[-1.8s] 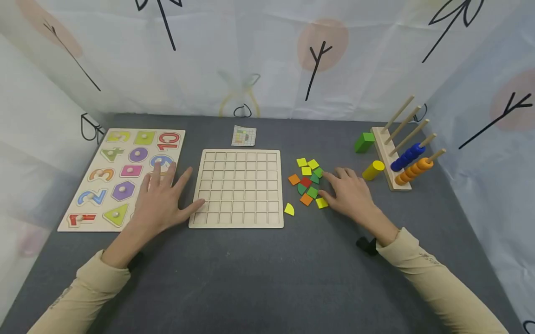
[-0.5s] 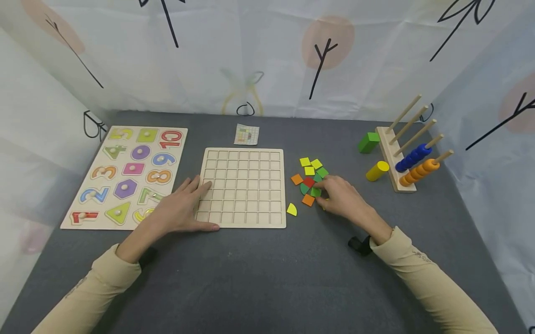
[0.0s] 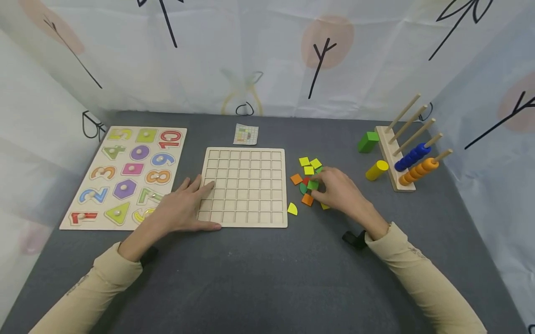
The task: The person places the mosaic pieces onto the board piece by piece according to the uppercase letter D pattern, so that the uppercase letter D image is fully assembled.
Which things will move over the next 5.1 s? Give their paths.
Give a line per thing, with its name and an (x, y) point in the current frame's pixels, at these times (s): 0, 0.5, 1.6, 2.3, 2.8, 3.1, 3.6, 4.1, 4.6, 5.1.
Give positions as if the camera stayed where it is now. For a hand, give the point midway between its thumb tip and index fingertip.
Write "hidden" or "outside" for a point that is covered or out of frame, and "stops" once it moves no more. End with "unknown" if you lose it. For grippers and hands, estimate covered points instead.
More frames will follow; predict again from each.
green square mosaic tile: (313, 185) (287, 172) (225, 160) stops
right hand: (310, 189) (284, 174) (222, 161) (220, 164) (221, 164) (220, 164) (227, 164) (258, 168) (292, 174) (314, 178)

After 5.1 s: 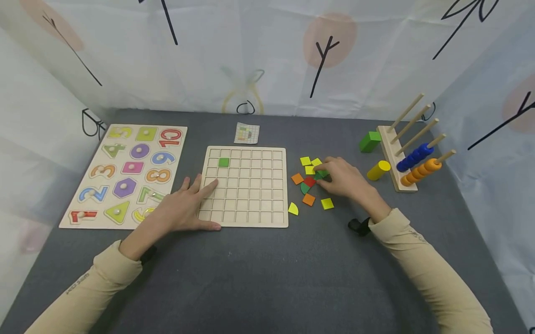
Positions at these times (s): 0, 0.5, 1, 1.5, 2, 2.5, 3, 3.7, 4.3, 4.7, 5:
green square mosaic tile: (323, 173) (326, 175) (327, 178) (326, 178) (316, 173) (298, 169) (273, 162) (242, 159) (234, 162) stops
right hand: (315, 178) (318, 180) (321, 180) (321, 179) (311, 176) (293, 172) (267, 164) (236, 159) (228, 162) stops

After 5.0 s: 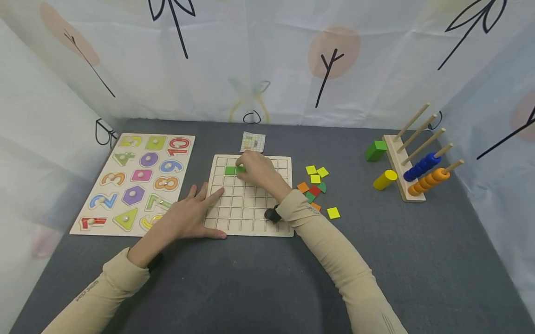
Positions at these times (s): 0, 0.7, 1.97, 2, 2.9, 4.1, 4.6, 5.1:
yellow square mosaic tile: (311, 170) (311, 170) (310, 169) (310, 168) (307, 170) (294, 166) (277, 166) (258, 167)
right hand: (234, 171) (241, 171) (302, 170) (303, 171) (303, 174) (288, 168) (270, 167) (251, 168)

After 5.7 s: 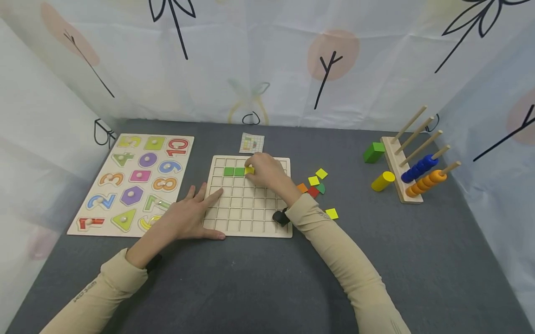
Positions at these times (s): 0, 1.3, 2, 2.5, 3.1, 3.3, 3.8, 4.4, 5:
right hand: (243, 171) (245, 174) (251, 174) (272, 178) (309, 186) (317, 188) (320, 191) stops

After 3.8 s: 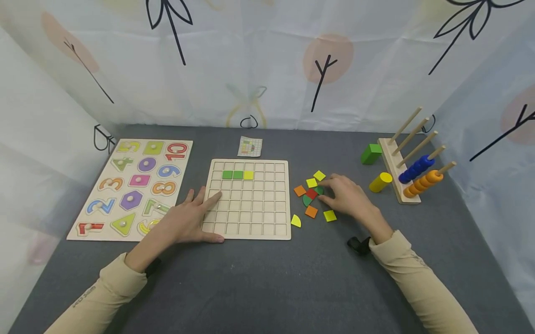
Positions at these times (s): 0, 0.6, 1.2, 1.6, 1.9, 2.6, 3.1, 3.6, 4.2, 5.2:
dark green quarter-circle tile: (319, 190) (322, 190) (323, 191) (318, 188) (306, 186) (279, 182) (264, 181) (259, 183) stops
right hand: (318, 193) (320, 190) (319, 193) (313, 190) (302, 189) (274, 184) (259, 183) (252, 185) (252, 188) (259, 185)

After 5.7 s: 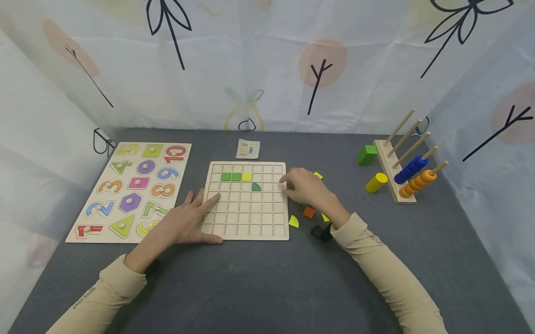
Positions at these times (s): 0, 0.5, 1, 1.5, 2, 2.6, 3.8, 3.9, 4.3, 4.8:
red square mosaic tile: (310, 194) (309, 194) (308, 194) (309, 196) (313, 198) (313, 196) (275, 191) (271, 192) (259, 195) (256, 196)
right hand: (280, 188) (295, 194) (301, 195) (305, 196) (311, 198) (309, 199) (271, 194) (268, 193) (255, 197) (253, 198)

